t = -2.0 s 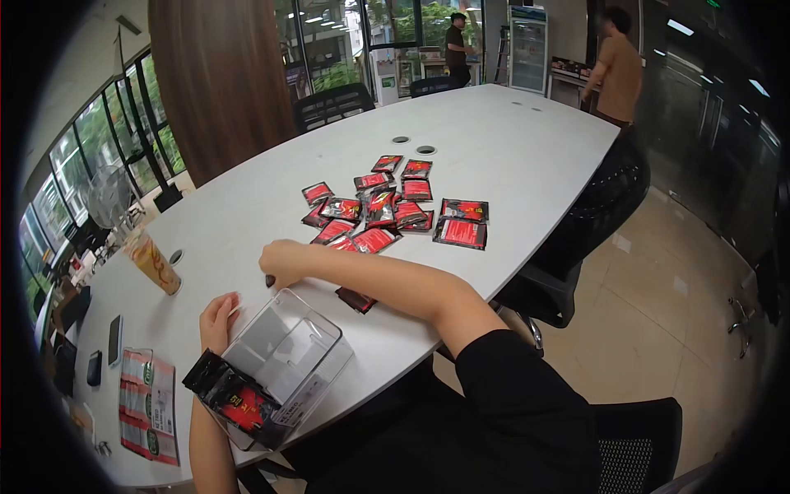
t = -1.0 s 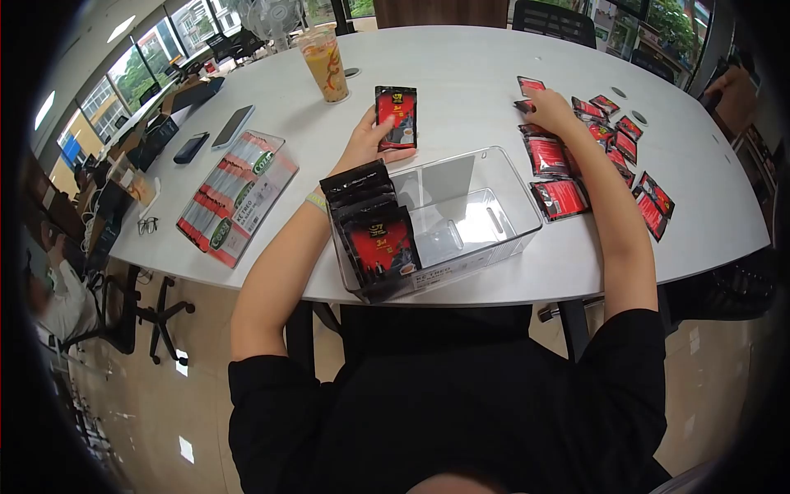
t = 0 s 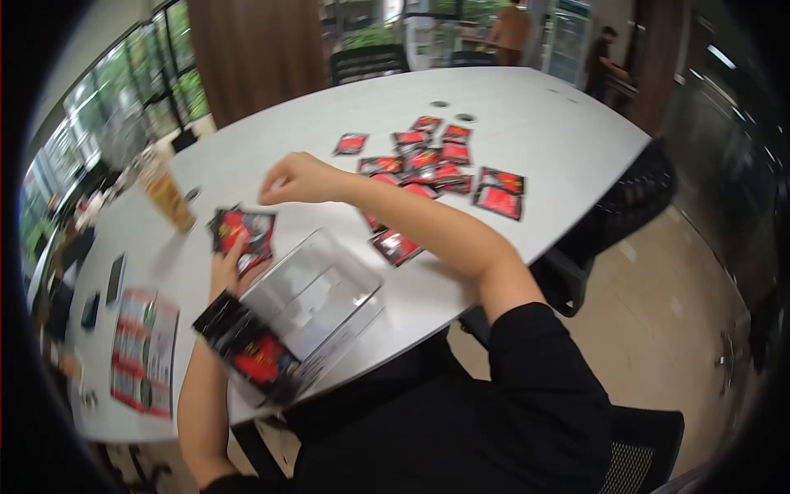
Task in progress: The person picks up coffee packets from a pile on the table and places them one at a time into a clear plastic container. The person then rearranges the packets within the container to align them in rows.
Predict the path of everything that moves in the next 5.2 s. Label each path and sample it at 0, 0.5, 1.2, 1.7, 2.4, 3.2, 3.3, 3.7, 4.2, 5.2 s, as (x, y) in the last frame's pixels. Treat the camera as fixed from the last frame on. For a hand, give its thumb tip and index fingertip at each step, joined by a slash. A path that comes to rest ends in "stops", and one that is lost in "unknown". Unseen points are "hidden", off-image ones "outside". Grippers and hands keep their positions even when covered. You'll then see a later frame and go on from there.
red and black coffee packet: (247, 232) (239, 234) (235, 236) (235, 241) (222, 251) (231, 250) (230, 248) (227, 248) (240, 251) (248, 387)
red and black coffee packet: (351, 144) (351, 144) (351, 144) (351, 144) (319, 174) (236, 216) (229, 216) (250, 370) (241, 367) (241, 367)
left hand: (250, 248)/(243, 231) (228, 233)/(227, 228) (226, 233)/(233, 232) (223, 236)/(238, 237) (226, 236)/(240, 231) (243, 234)/(251, 231) (246, 235)/(249, 232) (238, 234)/(245, 232) (247, 241)/(257, 240) (207, 228)/(248, 238)
right hand: (261, 208)/(267, 205) (644, 479)/(565, 483) (550, 458)/(519, 428) (329, 146)/(333, 132) (328, 173)/(307, 157) (246, 214)/(239, 204) (236, 207)/(221, 189) (278, 358)/(257, 336) (242, 228)/(232, 204) (256, 349)/(256, 317)

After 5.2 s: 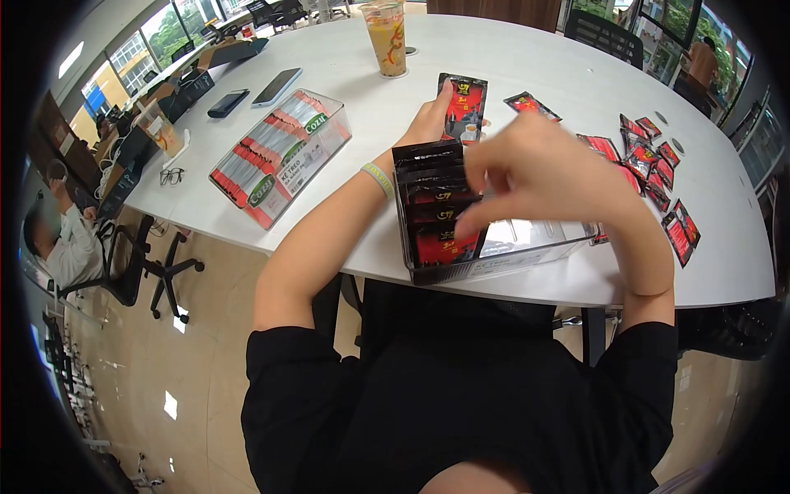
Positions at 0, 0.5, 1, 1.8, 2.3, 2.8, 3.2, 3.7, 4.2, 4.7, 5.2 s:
red and black coffee packet: (462, 109) (485, 92) (427, 247) (433, 256) stops
red and black coffee packet: (444, 245) (427, 230) stops
left hand: (450, 79)/(478, 114) (434, 74)/(481, 107) (438, 76)/(476, 114) (474, 111)/(476, 119) (474, 116)/(478, 122) stops
right hand: (474, 212)/(496, 183) (502, 87)/(506, 78) (467, 258)/(472, 246) (481, 269)/(450, 194) (485, 242)/(451, 163) (501, 278)/(489, 235) (503, 272)/(477, 252) (502, 273)/(474, 236) (500, 270)/(467, 229) (498, 257)/(467, 217) (529, 101)/(539, 100)

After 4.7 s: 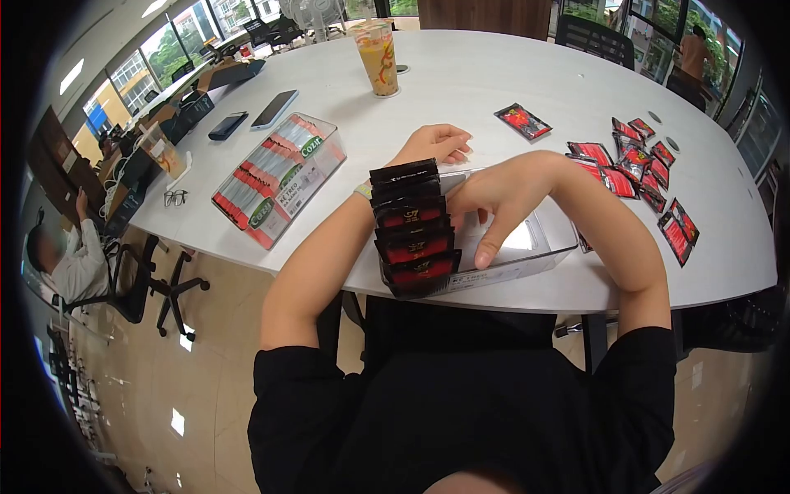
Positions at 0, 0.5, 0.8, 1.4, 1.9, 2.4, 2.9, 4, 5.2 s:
red and black coffee packet: (523, 121) (520, 120) (521, 126) (440, 198) (444, 247) (430, 247) (421, 255) (428, 250) (415, 259)
right hand: (486, 270)/(458, 232) (518, 113)/(529, 110) (519, 129)/(525, 107) (469, 196)/(474, 176) (484, 244)/(484, 230) (456, 258)/(453, 250) (448, 266)/(431, 257) (455, 253)/(450, 246) (416, 309)/(358, 221)

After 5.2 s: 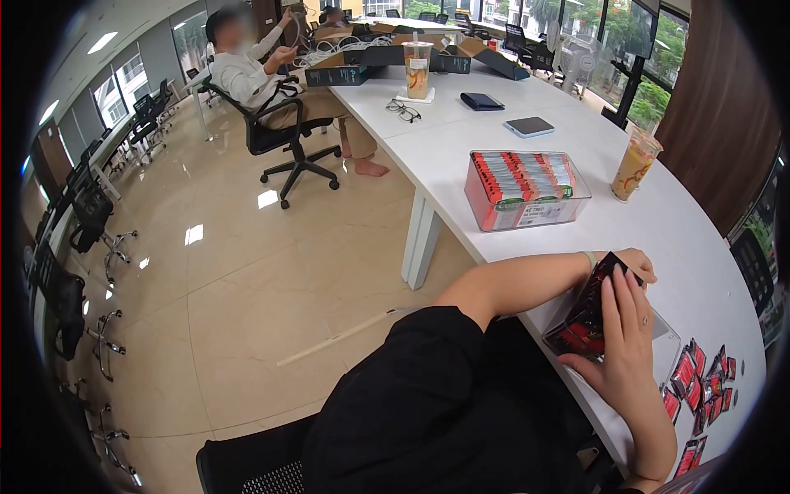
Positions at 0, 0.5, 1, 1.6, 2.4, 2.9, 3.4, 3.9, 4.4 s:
red and black coffee packet: (683, 374) (683, 374) (683, 374) (683, 374) (684, 370) (684, 368) (688, 331) (673, 304) (674, 296)
left hand: (653, 279)/(645, 286) (651, 281)/(645, 284) (653, 284)/(645, 285) (652, 287)/(647, 289) (648, 287)/(644, 288) (649, 284)/(645, 287) (653, 287)/(648, 289) (667, 297)/(657, 304) (669, 290)/(663, 300)
right hand: (566, 368)/(606, 286) (566, 352)/(601, 275) (558, 354)/(610, 257) (599, 356)/(657, 284) (677, 322)/(676, 297) (677, 366)/(691, 360) (687, 348)/(695, 320) (679, 316)/(682, 297) (691, 325)/(699, 317)

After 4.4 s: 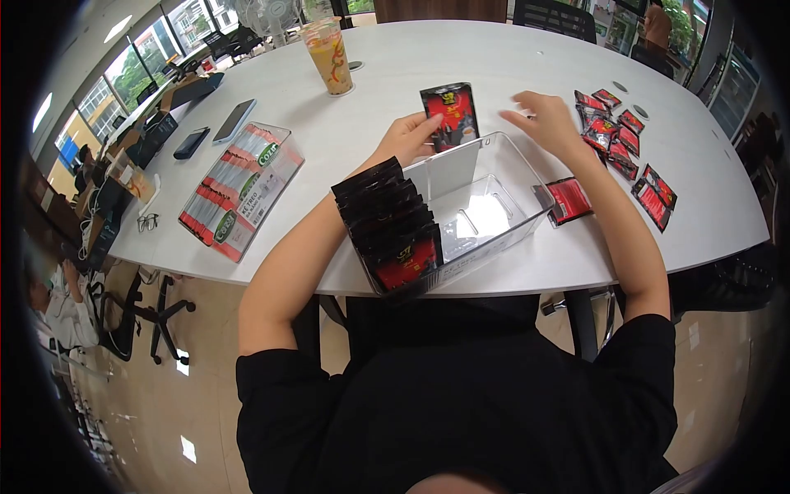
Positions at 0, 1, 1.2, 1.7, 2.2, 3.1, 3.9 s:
red and black coffee packet: (451, 116) (423, 117) (424, 117) (421, 122) hidden hidden hidden
red and black coffee packet: (535, 125) (512, 123) (498, 101) (452, 101) (435, 122) (405, 125) hidden
red and black coffee packet: (555, 155) (555, 155) (555, 155) (555, 155) (555, 155) (486, 109) (380, 128)
left hand: (442, 116)/(450, 128) (424, 117)/(426, 118) (424, 118)/(427, 119) (437, 117)/(438, 117) (433, 109)/(436, 116) (400, 95)/(387, 80) (410, 111)/(399, 82)
right hand: (507, 115)/(512, 100) (521, 130)/(510, 107) (516, 110)/(506, 85) (475, 115)/(471, 95) (462, 149)/(442, 121) (519, 122)/(503, 102) (567, 90)/(559, 65)

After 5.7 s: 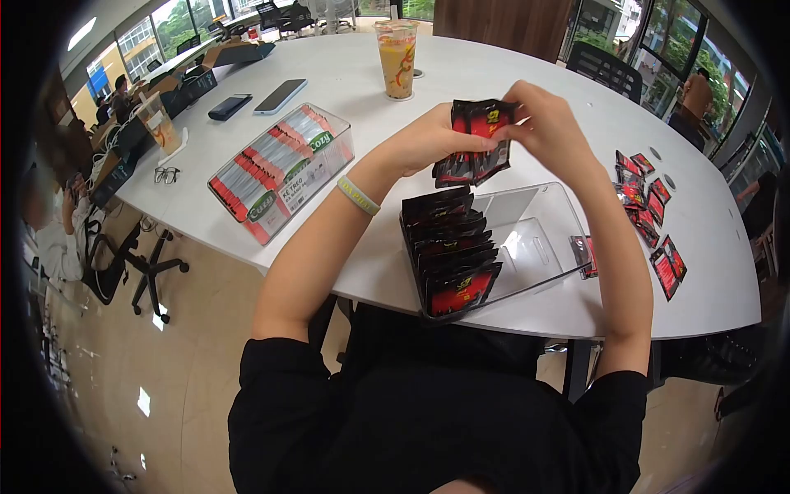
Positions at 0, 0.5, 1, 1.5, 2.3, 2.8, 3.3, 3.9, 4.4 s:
red and black coffee packet: hidden hidden hidden hidden (443, 146) (424, 134) (427, 138) (461, 142) (506, 100)
red and black coffee packet: hidden (420, 127) (415, 137) (429, 143) (471, 128) (515, 217) (489, 211) stops
red and black coffee packet: (483, 138) (500, 213) (493, 214) (478, 207) (484, 206) (484, 206) hidden hidden hidden
left hand: (493, 145)/(495, 131) (436, 106)/(441, 100) (432, 118)/(433, 111) (443, 126)/(444, 124) (469, 118)/(470, 124) (426, 109)/(436, 110) (430, 112)/(442, 119) (465, 135)/(474, 126) (470, 113)/(477, 107)
right hand: (499, 134)/(507, 103) (516, 208)/(527, 182) (501, 230)/(471, 165) (486, 230)/(459, 160) (480, 138)/(474, 100) (534, 224)/(533, 188) (504, 209)/(494, 165) (496, 143)/(493, 102) (522, 106)/(519, 92)

